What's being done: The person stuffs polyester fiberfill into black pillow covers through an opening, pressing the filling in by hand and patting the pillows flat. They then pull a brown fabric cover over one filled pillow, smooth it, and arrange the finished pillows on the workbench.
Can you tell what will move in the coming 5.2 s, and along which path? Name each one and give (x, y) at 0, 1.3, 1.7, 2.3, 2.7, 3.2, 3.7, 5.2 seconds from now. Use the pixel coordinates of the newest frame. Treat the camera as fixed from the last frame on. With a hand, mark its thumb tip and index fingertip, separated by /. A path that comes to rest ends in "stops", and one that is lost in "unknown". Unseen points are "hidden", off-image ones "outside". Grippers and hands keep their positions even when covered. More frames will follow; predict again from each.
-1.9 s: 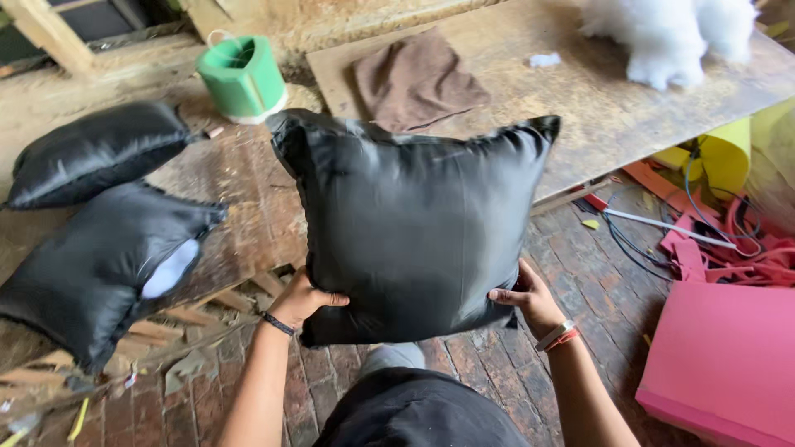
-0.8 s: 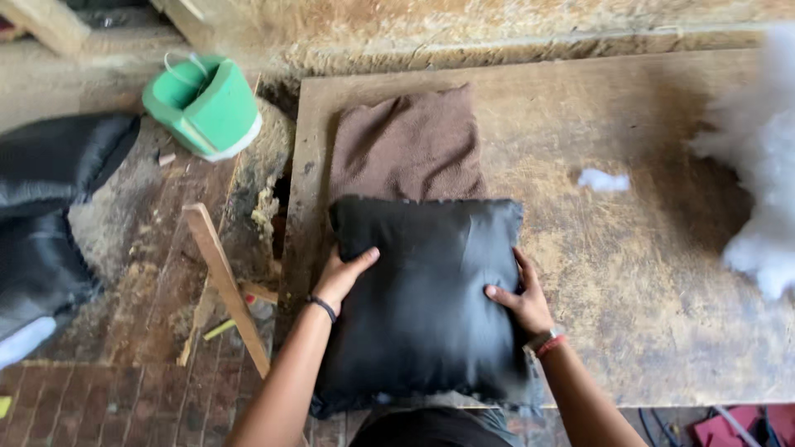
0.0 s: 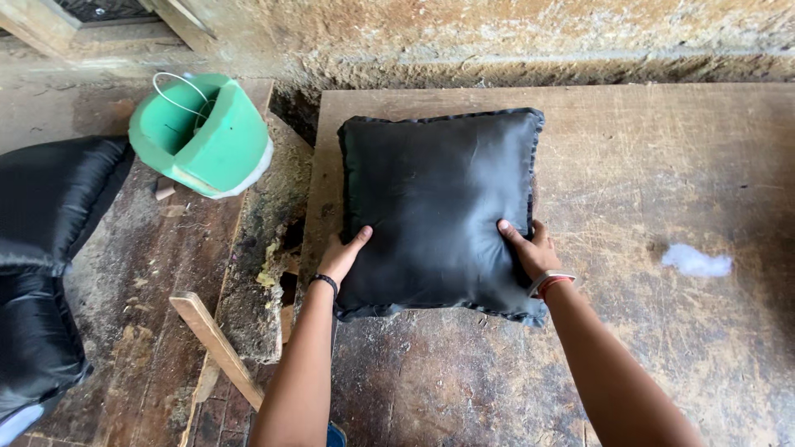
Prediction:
black stuffed pillow: (440, 214) (509, 330) (522, 371) (559, 350) (572, 353) (587, 356) (576, 337) outside
brown fabric pillow cover: (452, 335) (452, 335) (452, 335) (452, 335) (452, 335) (452, 335) (452, 335) (519, 312)
left hand: (368, 230)/(343, 234) (430, 370)/(415, 345) (425, 348)/(429, 332) (604, 407)/(588, 341) (602, 395)/(608, 338) (647, 372)/(597, 289) (558, 315)/(561, 290) (513, 406)/(510, 402)
right hand: (500, 228)/(535, 225) (469, 347)/(481, 296) (541, 344)/(539, 313) (517, 341)/(519, 309) (606, 325)/(619, 295) (613, 339)/(577, 305) (582, 320)/(584, 305) outside/(671, 394)

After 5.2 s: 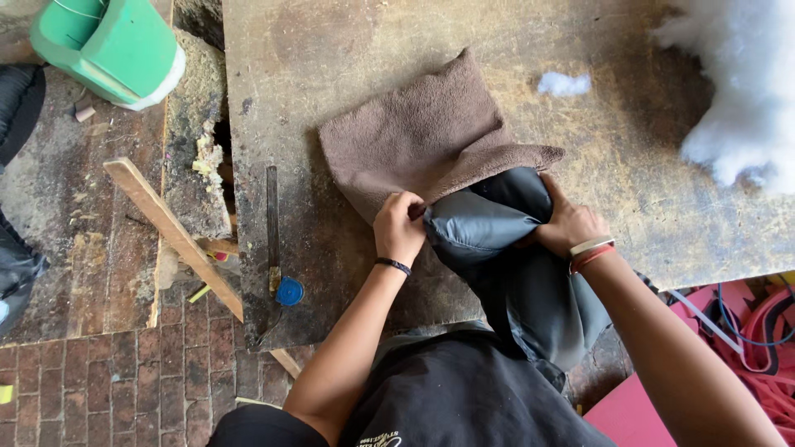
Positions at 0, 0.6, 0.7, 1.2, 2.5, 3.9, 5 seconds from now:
black stuffed pillow: (522, 255) (502, 263) (492, 254) (466, 260) (465, 252) (503, 255) (506, 255)
brown fabric pillow cover: (420, 139) (424, 137) (420, 132) (434, 124) (448, 89) (426, 181) (414, 189)
left hand: (423, 210)/(418, 204) (450, 215)/(438, 189) (421, 189)/(420, 174) (464, 181)/(473, 171) (497, 170)/(516, 158) (423, 290)/(413, 283) (491, 248)/(486, 207)
right hand: (521, 239)/(544, 177) (499, 213)/(511, 197) (486, 217)/(498, 188) (460, 195)/(473, 193) (470, 153)/(474, 137) (460, 194)/(462, 171) (530, 242)/(547, 205)

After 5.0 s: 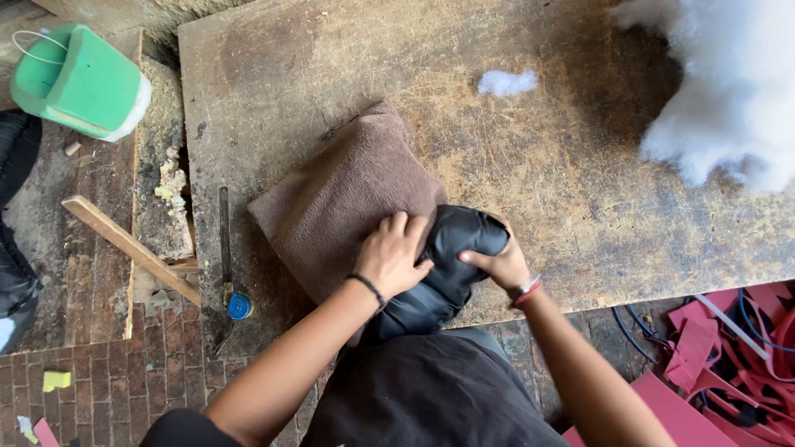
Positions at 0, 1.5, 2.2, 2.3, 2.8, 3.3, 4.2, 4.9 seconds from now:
black stuffed pillow: (441, 271) (350, 248) (388, 226) (389, 238) (431, 283) (452, 313) (399, 283) (367, 256)
brown fabric pillow cover: (348, 205) (311, 292) (295, 251) (294, 254) (338, 205) (336, 204) (359, 168) (353, 159)
left hand: (422, 264)/(415, 222) (328, 236)/(328, 220) (337, 139)/(341, 114) (366, 148)/(371, 129) (403, 247)/(401, 225) (433, 248)/(436, 235) (337, 213)/(321, 183) (351, 265)/(318, 241)
right hand: (469, 256)/(493, 213) (316, 264)/(292, 205) (360, 217)/(382, 171) (347, 223)/(353, 184) (430, 203)/(437, 185) (394, 215)/(388, 199) (375, 117)/(379, 95) (311, 158)/(305, 135)

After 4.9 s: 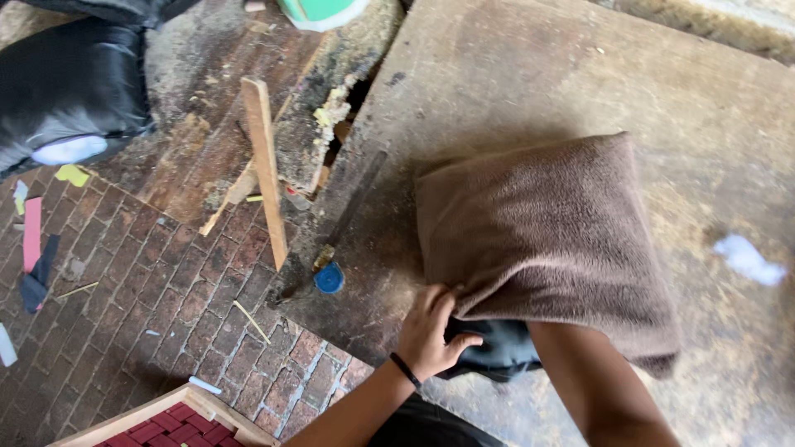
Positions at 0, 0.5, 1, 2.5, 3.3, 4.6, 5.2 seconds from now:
black stuffed pillow: (497, 345) (522, 350) hidden (516, 369) hidden (669, 344) outside
brown fabric pillow cover: (547, 242) (539, 241) (542, 278) (535, 264) (530, 287) (602, 416) outside
left hand: (475, 342)/(455, 294) (492, 327)/(492, 336) (436, 338)/(447, 337) (524, 346)/(531, 356) (578, 291)/(603, 243) (507, 274)/(499, 247) (586, 360)/(564, 307)
right hand: (493, 202)/(503, 175) (454, 182)/(466, 155) (478, 323)/(495, 298) (510, 260)/(526, 241) (460, 412)/(470, 396) (659, 401)/(622, 363) (617, 374)/(642, 351)

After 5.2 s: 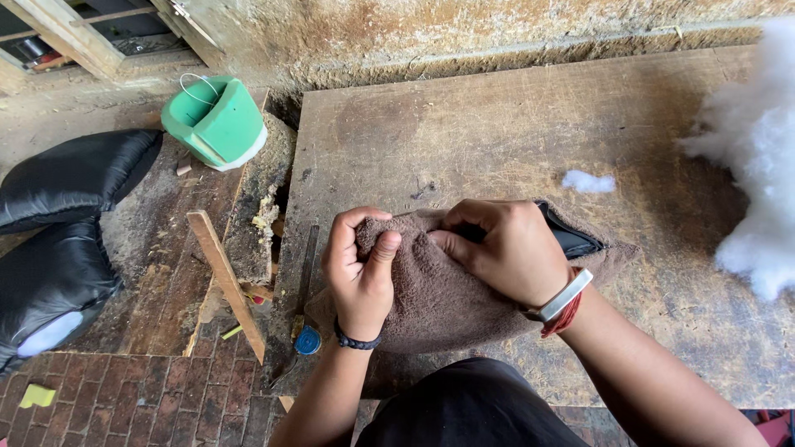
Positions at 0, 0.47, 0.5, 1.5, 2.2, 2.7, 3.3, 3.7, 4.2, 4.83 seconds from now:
brown fabric pillow cover: (453, 283) (455, 276) (454, 275) (440, 264) (430, 269) (433, 269) (428, 272) (425, 273) (427, 275) (422, 279)
left hand: (396, 229)/(383, 215) (403, 215)/(391, 203) (401, 214)/(390, 202) (513, 281)/(508, 242) (498, 314)/(510, 291) (511, 301)/(528, 281) (505, 300)/(520, 281) (509, 300)/(527, 284) (531, 285)/(546, 272) (531, 297)/(538, 292)
right hand: (441, 244)/(449, 226) (453, 224)/(443, 215) (455, 228)/(444, 216) (518, 300)/(531, 291) (527, 290)/(532, 285) (537, 306)/(497, 293) (521, 295)/(527, 294) (524, 299)/(532, 305) (528, 303)/(536, 306) (531, 313)/(542, 314)

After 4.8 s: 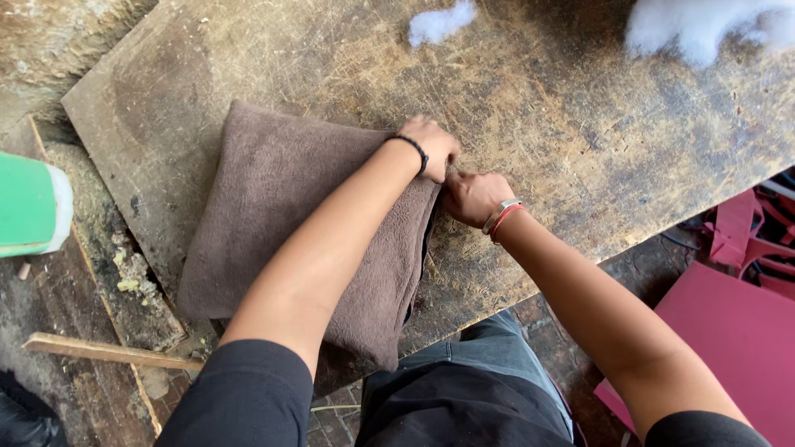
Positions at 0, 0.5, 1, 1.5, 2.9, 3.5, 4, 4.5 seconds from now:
brown fabric pillow cover: (313, 230) (320, 234) (319, 234) (183, 220) (321, 226) (306, 212) (326, 239) (332, 241)
left hand: (439, 176)/(445, 166) (450, 173)/(445, 168) (449, 161)/(441, 151) outside (328, 214)/(291, 191) (302, 172)/(266, 150) (342, 237)/(303, 212) (348, 243)/(312, 216)
right hand: (445, 195)/(459, 188) (446, 215)/(461, 211) (428, 346)/(425, 330) (393, 252)/(332, 175) (309, 222)/(299, 177) (274, 180)/(259, 138) (324, 245)/(312, 200) (327, 248)/(316, 202)

